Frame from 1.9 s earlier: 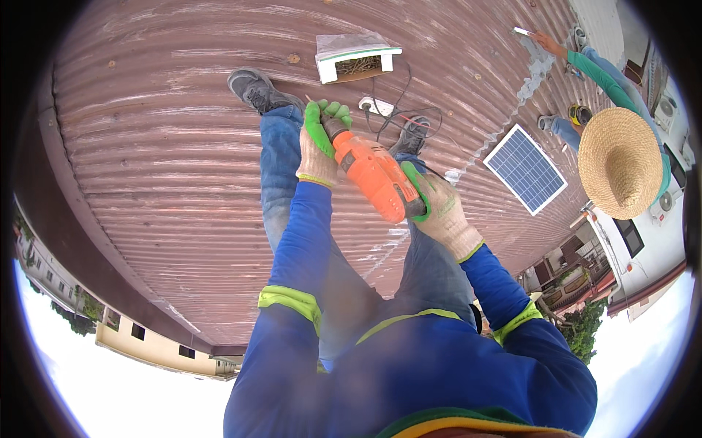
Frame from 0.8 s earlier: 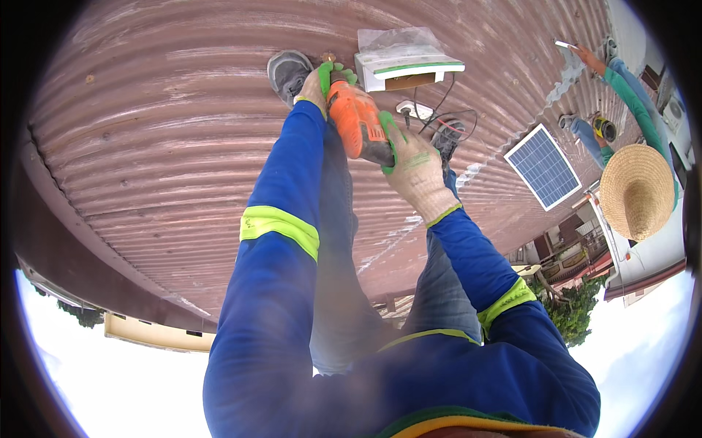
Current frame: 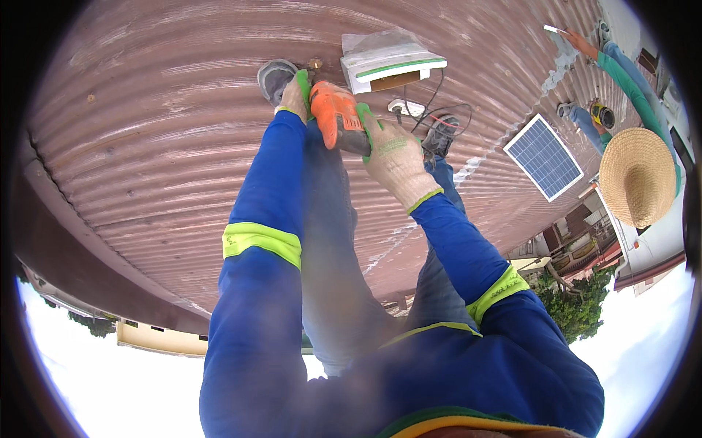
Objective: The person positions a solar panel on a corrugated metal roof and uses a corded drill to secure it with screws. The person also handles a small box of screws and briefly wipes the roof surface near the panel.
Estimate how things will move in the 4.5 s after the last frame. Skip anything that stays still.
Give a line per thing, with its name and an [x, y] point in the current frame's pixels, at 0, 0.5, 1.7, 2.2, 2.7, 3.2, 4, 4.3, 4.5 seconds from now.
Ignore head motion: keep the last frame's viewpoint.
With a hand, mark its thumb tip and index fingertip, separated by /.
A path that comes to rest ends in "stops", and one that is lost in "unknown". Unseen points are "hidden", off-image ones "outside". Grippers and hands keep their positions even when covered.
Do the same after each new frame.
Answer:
orange corded drill: [336, 114] [331, 116] [337, 115] [348, 115] [346, 108] [347, 102] [439, 173] stops
left hand: [309, 68]/[320, 75] [331, 90]/[337, 94] [333, 83]/[340, 89] [342, 85]/[346, 90] [334, 79]/[342, 86] [331, 74]/[343, 78] [390, 109]/[380, 97] [376, 74]/[365, 61] [392, 82]/[387, 63]
right hand: [373, 149]/[363, 110] [354, 151]/[357, 108] [360, 148]/[360, 106] [363, 146]/[369, 107] [371, 137]/[369, 99] [379, 125]/[366, 88] [436, 206]/[437, 194] [439, 201]/[438, 192] [440, 201]/[437, 192]

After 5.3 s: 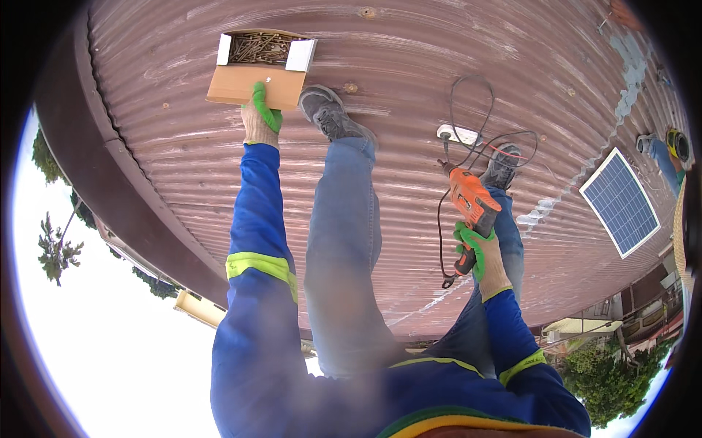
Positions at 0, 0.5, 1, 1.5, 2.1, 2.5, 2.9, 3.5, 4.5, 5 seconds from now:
orange corded drill: [469, 195] [457, 201] [459, 202] [462, 202] [471, 206] [515, 290] [562, 359] [486, 249] [393, 63] [381, 52]
cardboard box of screws: [261, 64] [248, 74] [258, 77] stops
metal roofing screw: hidden hidden hidden hidden [242, 98] [335, 158] [402, 223] [376, 59] [368, 18] hidden
left hand: [259, 82]/[265, 79] [229, 88]/[225, 87] [295, 114]/[280, 95] [253, 86]/[250, 80] [251, 105]/[253, 97] [325, 159]/[341, 149] [393, 222]/[426, 206] [370, 69]/[393, 71] [372, 22]/[381, 23] [360, 17]/[377, 23]
right hand: [463, 231]/[468, 219] [452, 232]/[460, 220] [452, 234]/[460, 221] [456, 235]/[463, 222] [470, 252]/[472, 230] [504, 358]/[504, 319] [537, 399]/[548, 370] [516, 338]/[565, 277] [425, 100]/[425, 47] [406, 85]/[414, 37]

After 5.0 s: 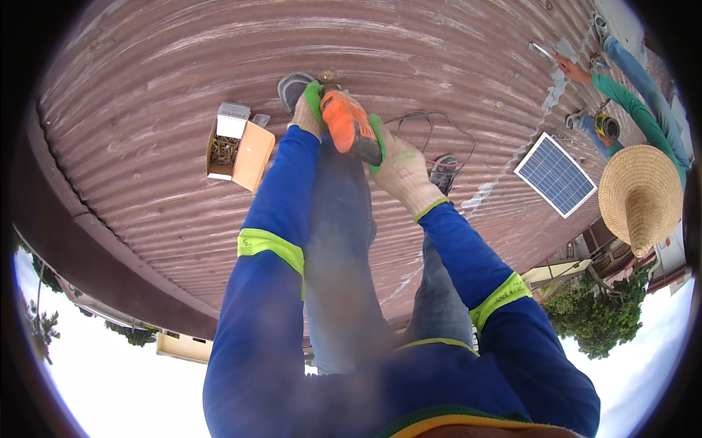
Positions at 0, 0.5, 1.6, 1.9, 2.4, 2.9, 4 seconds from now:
orange corded drill: [347, 123] [354, 126] [325, 118] [327, 114] [331, 117] [332, 124] [329, 125]
left hand: [320, 81]/[335, 84] [344, 92]/[349, 98] [313, 92]/[328, 93] [315, 90]/[329, 93] [317, 90]/[330, 95] [316, 90]/[333, 92] [312, 94]/[325, 92]
right hand: [374, 159]/[377, 117] [369, 161]/[378, 117] [339, 156]/[350, 110] [343, 155]/[351, 110] [348, 156]/[352, 112] [344, 170]/[360, 125] [341, 168]/[353, 125]

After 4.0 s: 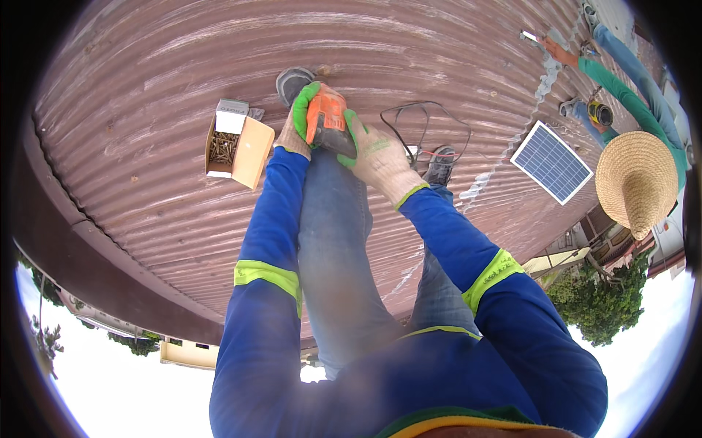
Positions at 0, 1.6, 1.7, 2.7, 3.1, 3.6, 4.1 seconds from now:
orange corded drill: [328, 117] [396, 199] [399, 198] [411, 133] [418, 142] [390, 115] [393, 114]
left hand: [310, 88]/[322, 86] [384, 171]/[409, 152] [391, 170]/[414, 149] [373, 91]/[373, 102] [320, 66]/[330, 66] [318, 68]/[321, 68] [321, 68]/[332, 64]
right hand: [342, 159]/[353, 116] [427, 242]/[413, 210] [430, 242]/[416, 212] [413, 180]/[429, 140] [420, 183]/[427, 166] [400, 159]/[410, 127] [400, 156]/[410, 126]

